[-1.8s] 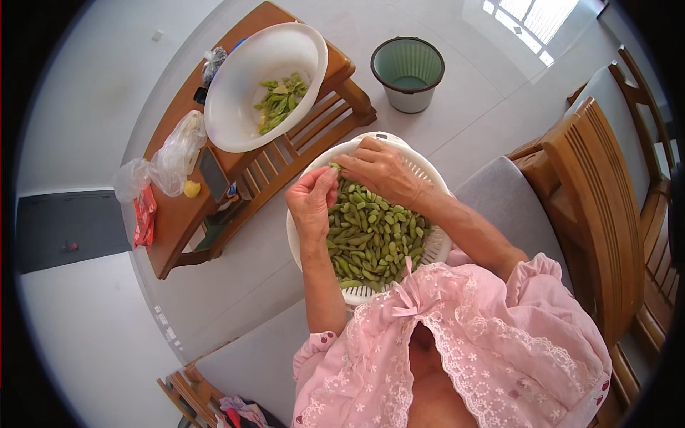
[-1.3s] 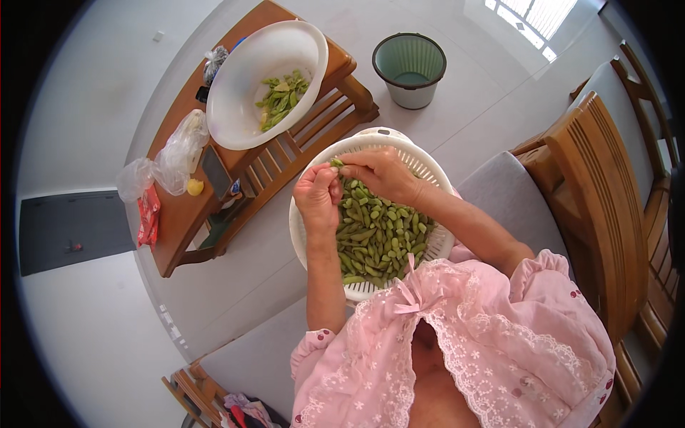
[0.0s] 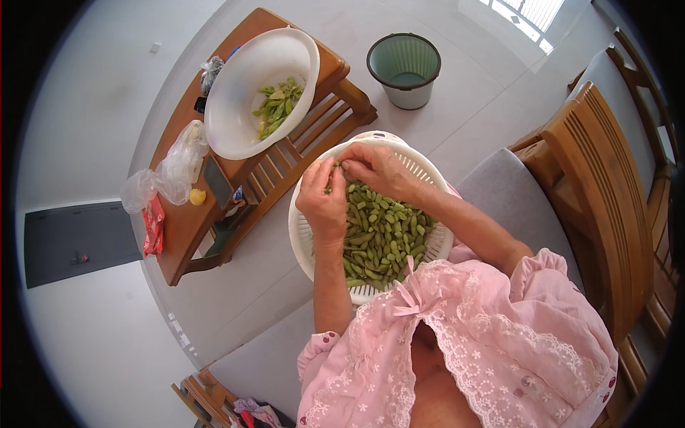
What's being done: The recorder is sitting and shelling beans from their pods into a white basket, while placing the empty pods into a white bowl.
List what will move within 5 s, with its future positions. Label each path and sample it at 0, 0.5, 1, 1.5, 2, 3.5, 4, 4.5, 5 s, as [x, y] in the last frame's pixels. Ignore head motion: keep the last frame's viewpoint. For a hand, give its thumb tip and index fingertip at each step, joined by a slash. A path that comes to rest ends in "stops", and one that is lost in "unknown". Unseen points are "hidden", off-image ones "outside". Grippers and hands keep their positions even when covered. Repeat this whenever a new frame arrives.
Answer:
green bean pod: [337, 164] [336, 162] [344, 146] [311, 118] hidden hidden hidden hidden hidden
green bean pod: hidden hidden hidden hidden hidden [337, 178] [324, 160] [328, 167] [330, 169]
left hand: [337, 170]/[331, 158] [311, 164]/[311, 159] [336, 172]/[339, 167] [344, 176]/[347, 177] [331, 168]/[334, 166] [314, 171]/[325, 163] [319, 167]/[321, 159] [328, 172]/[330, 171] [328, 174]/[329, 176]
right hand: [349, 164]/[344, 162] [347, 161]/[342, 157] [358, 144]/[352, 140] [320, 122]/[319, 113] [342, 150]/[341, 145] [350, 178]/[338, 162] [336, 172]/[332, 159] [342, 176]/[338, 164] [342, 180]/[342, 171]

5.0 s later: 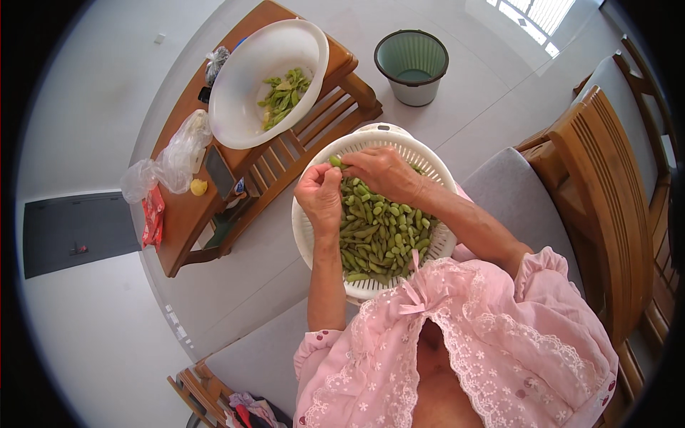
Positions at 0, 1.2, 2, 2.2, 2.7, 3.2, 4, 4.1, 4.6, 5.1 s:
green bean pod: [336, 162] [337, 162] [341, 161] [342, 155] [341, 160] [345, 159] [342, 174] [341, 173] [348, 160] [327, 168]
left hand: [334, 166]/[335, 169] [335, 166]/[336, 170] [330, 160]/[334, 167] [340, 158]/[341, 158] [338, 166]/[338, 159] [351, 167]/[338, 150] [348, 170]/[345, 159] [345, 167]/[342, 156] [335, 174]/[338, 165] [331, 166]/[337, 175]
right hand: [349, 173]/[349, 164] [352, 169]/[350, 166] [353, 164]/[346, 171] [356, 156]/[346, 158] [350, 157]/[350, 165] [356, 156]/[356, 155] [358, 168]/[356, 165] [356, 166]/[354, 162] [362, 153]/[358, 148] [344, 174]/[339, 161]

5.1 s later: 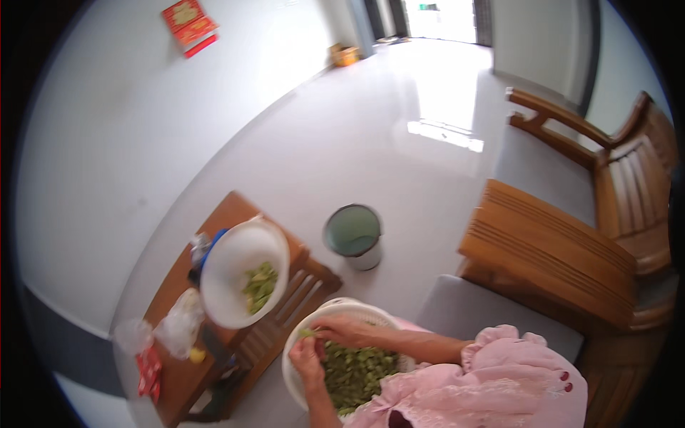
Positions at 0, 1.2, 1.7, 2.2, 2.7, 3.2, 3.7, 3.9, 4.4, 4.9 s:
green bean pod: [306, 334] [311, 328] [311, 326] [317, 326] [322, 327] [325, 327] [318, 303] [273, 276] hidden hidden
left hand: [309, 332]/[315, 338] [316, 329]/[319, 335] [313, 329]/[317, 336] [318, 327]/[313, 324] [327, 328]/[321, 318] [328, 329]/[322, 319] [332, 336]/[336, 329] [345, 335]/[350, 328] [327, 328]/[327, 323] [325, 328]/[324, 321]
right hand: [319, 336]/[314, 327] [331, 333]/[331, 329] [324, 323]/[326, 327] [327, 318]/[333, 325] [326, 320]/[336, 327] [325, 321]/[339, 328] [327, 289]/[326, 295] [282, 267]/[280, 268] [350, 322]/[342, 322] [336, 326]/[334, 329]

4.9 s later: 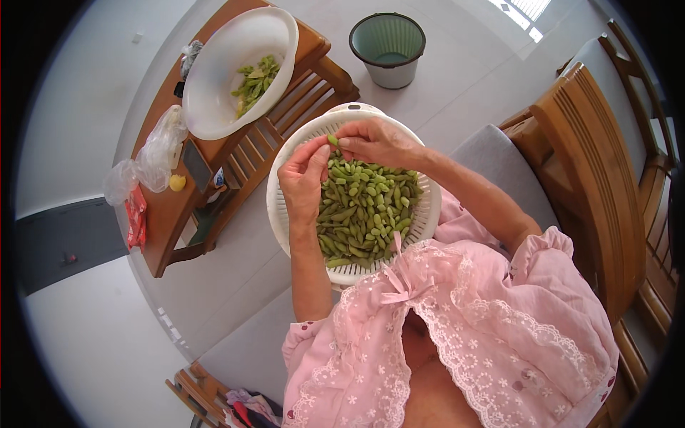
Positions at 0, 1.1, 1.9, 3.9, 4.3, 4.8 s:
green bean pod: [333, 140] [332, 144] [331, 149] [333, 144] [337, 143] [354, 111]
left hand: [326, 147]/[327, 137] [326, 148]/[326, 147] [317, 148]/[320, 151] [330, 152]/[328, 141] [338, 153]/[339, 146] [344, 150]/[347, 147]
right hand: [342, 146]/[338, 151] [339, 150]/[344, 163] [338, 153]/[340, 162] [340, 146]/[344, 147] [343, 151]/[357, 161] [366, 103]/[366, 117]

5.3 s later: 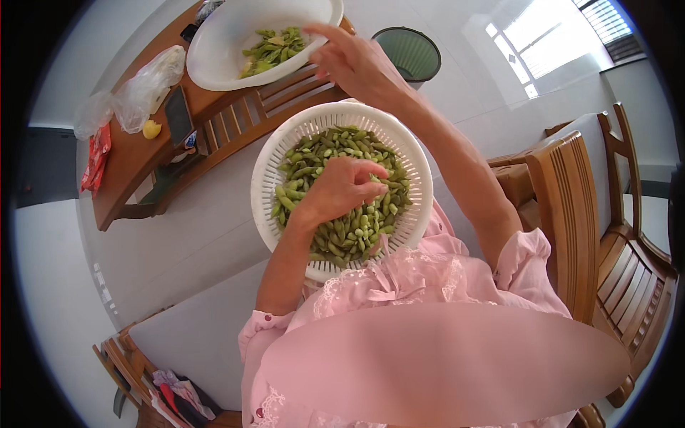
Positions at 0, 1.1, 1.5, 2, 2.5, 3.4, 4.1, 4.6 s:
green bean pod: hidden hidden [340, 131] [342, 134] [339, 145] stops
left hand: [381, 187]/[383, 180] [333, 135]/[336, 130] [335, 135]/[338, 130] [337, 139]/[338, 141] [333, 145]/[334, 145] [336, 144]/[336, 140] [340, 148]/[342, 147] [331, 142]/[331, 142]
right hand: [328, 51]/[319, 43] [365, 140]/[367, 130] [352, 133]/[348, 132] [353, 148]/[350, 129] [349, 158]/[350, 145] [350, 153]/[351, 143] [348, 158]/[352, 148] [351, 144]/[345, 155]

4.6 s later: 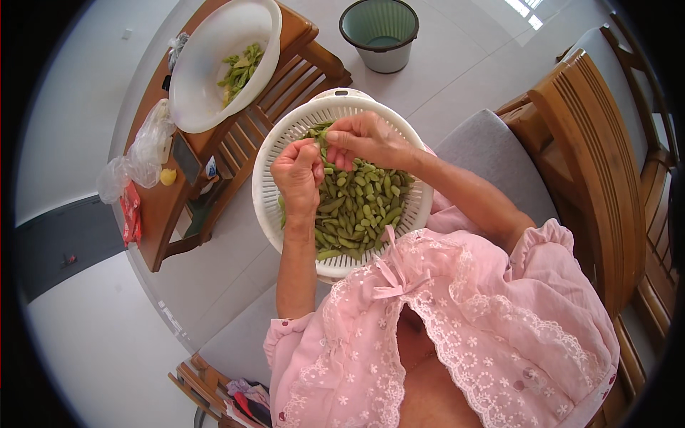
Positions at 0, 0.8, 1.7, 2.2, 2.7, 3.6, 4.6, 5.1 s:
left hand: [313, 142]/[314, 141] [321, 142]/[316, 126] [326, 142]/[320, 128] [322, 139]/[321, 129] [318, 143]/[322, 135] [312, 136]/[319, 128] [303, 137]/[301, 127] [300, 138]/[297, 128]
right hand: [329, 138]/[330, 150] [329, 131]/[334, 144] [343, 135]/[339, 139] [341, 136]/[339, 137] [340, 131]/[333, 141] [348, 131]/[343, 137] [299, 83]/[292, 85] [332, 162]/[323, 154]

